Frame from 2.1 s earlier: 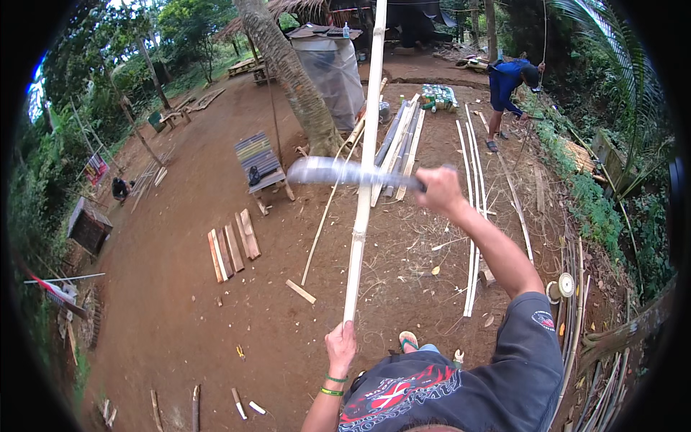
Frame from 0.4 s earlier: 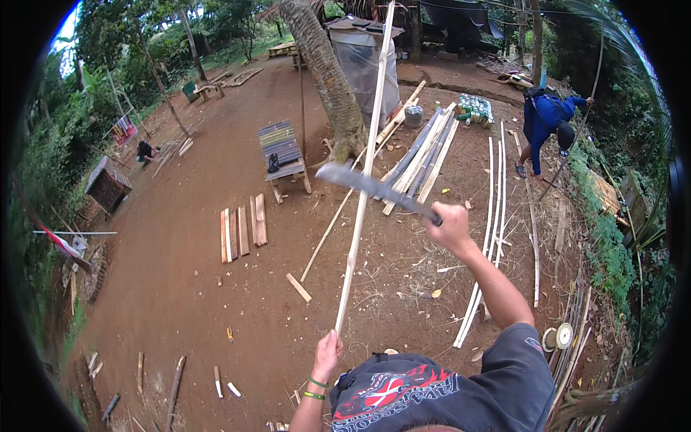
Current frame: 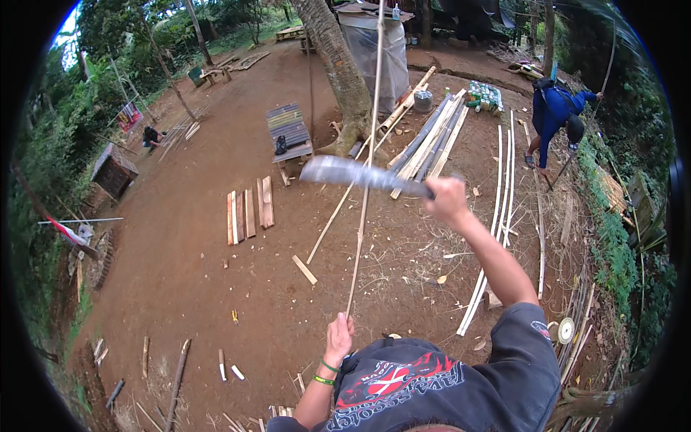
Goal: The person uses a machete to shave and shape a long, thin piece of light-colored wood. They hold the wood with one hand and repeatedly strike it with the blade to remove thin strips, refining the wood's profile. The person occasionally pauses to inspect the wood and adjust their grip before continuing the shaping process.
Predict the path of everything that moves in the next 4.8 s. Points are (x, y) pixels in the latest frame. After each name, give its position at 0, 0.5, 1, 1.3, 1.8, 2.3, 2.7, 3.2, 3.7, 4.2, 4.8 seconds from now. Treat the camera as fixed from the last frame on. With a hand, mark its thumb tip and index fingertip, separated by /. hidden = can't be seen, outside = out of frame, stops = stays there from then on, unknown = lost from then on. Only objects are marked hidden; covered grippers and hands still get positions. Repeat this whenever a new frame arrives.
machete: (375, 177) (369, 241) (383, 198) (390, 176) (458, 52) (411, 167) (360, 225) (373, 194) (391, 122) (366, 189) (369, 149)
long pale bamboo slat: (364, 211) (371, 211) (378, 198) (393, 194) (381, 176) (361, 187) (380, 170) (379, 159) (371, 171) (367, 177) (366, 174)
left hand: (341, 313)/(348, 330) (342, 314)/(350, 328) (352, 318)/(359, 332) (355, 315)/(362, 332) (341, 303)/(348, 319) (334, 254)/(345, 270) (351, 228)/(355, 241) (344, 235)/(347, 253) (349, 244)/(354, 248) (359, 216)/(362, 220) (358, 223)/(357, 228)
right hand: (422, 193)/(431, 199) (413, 226)/(420, 228) (433, 196)/(438, 199) (444, 184)/(450, 186) (480, 94)/(486, 99) (413, 196)/(419, 206) (388, 214)/(392, 210) (405, 171)/(410, 175) (420, 142)/(427, 144) (395, 188)/(400, 185) (400, 170)/(405, 170)

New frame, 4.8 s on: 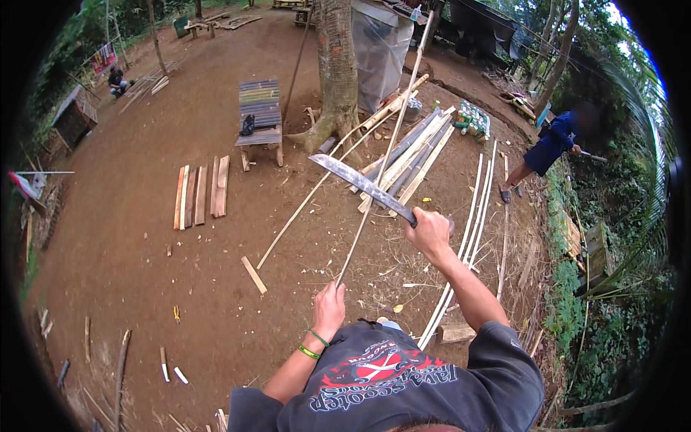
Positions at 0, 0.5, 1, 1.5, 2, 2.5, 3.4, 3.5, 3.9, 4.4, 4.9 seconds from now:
machete: (374, 191) (372, 199) (406, 162) (491, 119) (416, 162) (417, 158) (420, 165) (423, 166) (424, 169) (429, 173) (432, 174)
long pale bamboo slat: (362, 224) (360, 220) (362, 224) (342, 274) (345, 279) (348, 281) (357, 278) (355, 281) (360, 282) (363, 286) (364, 287)
left hand: (343, 285)/(339, 289) (334, 295)/(330, 301) (315, 324)/(313, 324) (297, 342)/(294, 339) (305, 333)/(301, 322) (338, 301)/(329, 282) (347, 266)/(344, 258) (330, 251)/(326, 242) (353, 283)/(351, 278) (352, 286)/(349, 284) (355, 282)/(353, 280)
right hand: (406, 230)/(412, 232) (412, 225)/(419, 228) (441, 187)/(445, 193) (488, 162)/(490, 169) (401, 206)/(402, 212) (403, 207)/(409, 219) (407, 211)/(414, 224) (409, 213)/(416, 226) (411, 216)/(419, 229) (414, 220)/(421, 232) (416, 220)/(423, 234)

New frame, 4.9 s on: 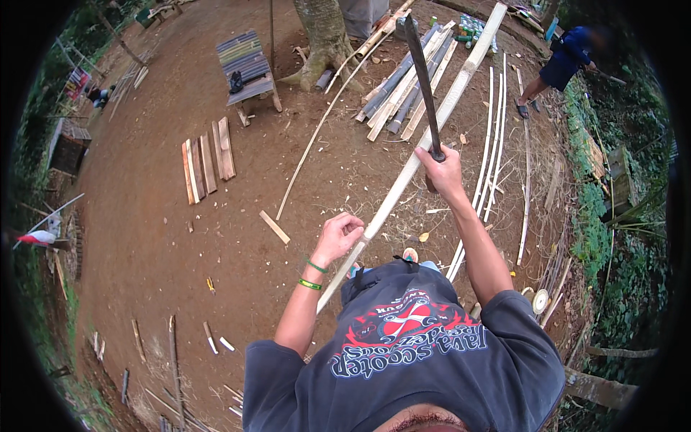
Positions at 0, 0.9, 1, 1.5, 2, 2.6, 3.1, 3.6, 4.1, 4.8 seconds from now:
machete: (426, 94) (425, 95) (425, 95) (426, 95) (423, 109) (359, 213) (385, 191) (431, 132) (391, 142) (432, 69)
long pale bamboo slat: (369, 233) (372, 232) (372, 231) (370, 229) (367, 233) (395, 198) (413, 176) (383, 179) (379, 181) (376, 176)
left hand: (361, 228)/(359, 225) (366, 227)/(363, 227) (366, 227)/(363, 227) (362, 228)/(360, 227) (364, 245)/(365, 256) (375, 222)/(376, 229) (397, 199)/(401, 208) (371, 197)/(382, 217) (368, 201)/(378, 217) (353, 240)/(356, 259)

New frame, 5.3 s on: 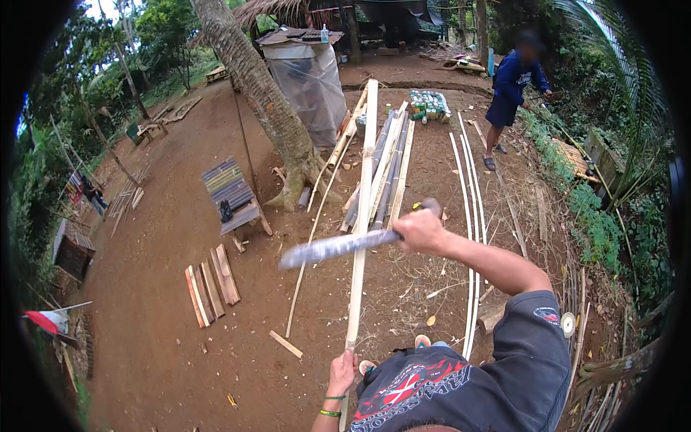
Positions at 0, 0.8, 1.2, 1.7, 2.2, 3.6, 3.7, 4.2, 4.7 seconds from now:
machete: (358, 242) (434, 85) (347, 289) (411, 108) (390, 147) (396, 122) (377, 163) (329, 215) (362, 282)
long pale bamboo slat: (356, 289) (344, 281) (343, 270) (347, 275) (370, 279) (360, 294) (356, 297) (366, 303) (368, 291)
left hand: (347, 352)/(354, 368) (346, 355)/(354, 372) (345, 346)/(352, 362) (348, 351)/(355, 366) (361, 341)/(365, 357) (359, 372)/(362, 385) (358, 370)/(361, 384) (342, 339)/(353, 330) (367, 300)/(375, 316)
right hand: (397, 226)/(406, 228) (453, 125)/(458, 129) (386, 269)/(391, 266) (440, 146)/(443, 149) (423, 154)/(428, 155) (414, 167)/(417, 176) (391, 204)/(390, 212) (369, 246)/(373, 247) (403, 243)/(411, 242)

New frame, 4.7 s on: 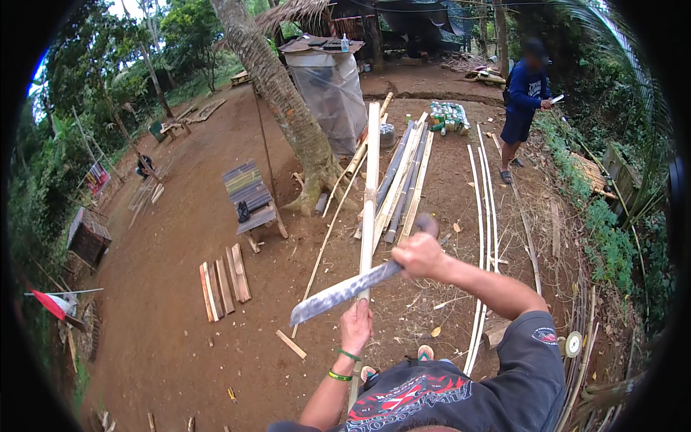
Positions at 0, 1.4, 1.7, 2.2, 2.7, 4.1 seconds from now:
machete: (360, 283) (368, 181) (371, 232) (367, 185) (441, 146) (361, 244)
long pale bamboo slat: (365, 292) (363, 305) (366, 300) (362, 304) (362, 316) (361, 320)
left hand: (362, 300)/(370, 317) (354, 329)/(359, 348) (358, 326)/(363, 344) (359, 330)/(366, 348) (357, 338)/(368, 352) (358, 335)/(360, 347)
right hand: (402, 248)/(410, 248) (411, 204)/(415, 209) (407, 228)/(414, 229) (412, 203)/(421, 209) (455, 187)/(457, 193) (405, 257)/(410, 259)

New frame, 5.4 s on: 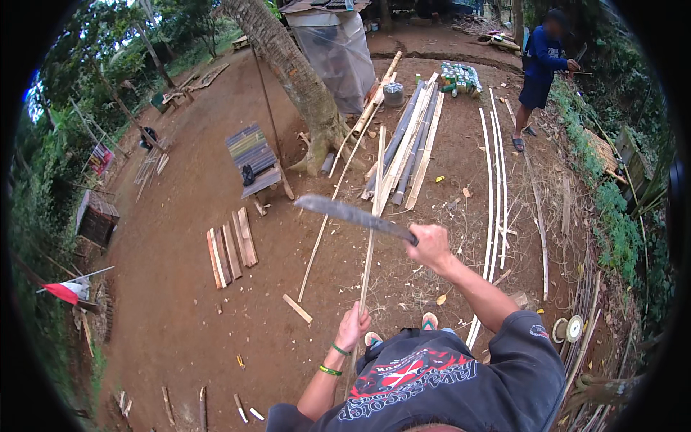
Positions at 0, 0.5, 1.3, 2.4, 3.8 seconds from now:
machete: (364, 219) (369, 250) (371, 222) (454, 130) (432, 86)
long pale bamboo slat: (364, 292) (367, 293) (363, 292) (365, 303) (401, 278)
left hand: (356, 301)/(361, 322) (357, 302)/(361, 323) (357, 314)/(358, 331) (356, 315)/(363, 340) (371, 390)/(378, 399)
right hand: (413, 236)/(418, 241) (412, 227)/(420, 228) (414, 187)/(421, 188) (457, 177)/(460, 185) (422, 130)/(420, 132)

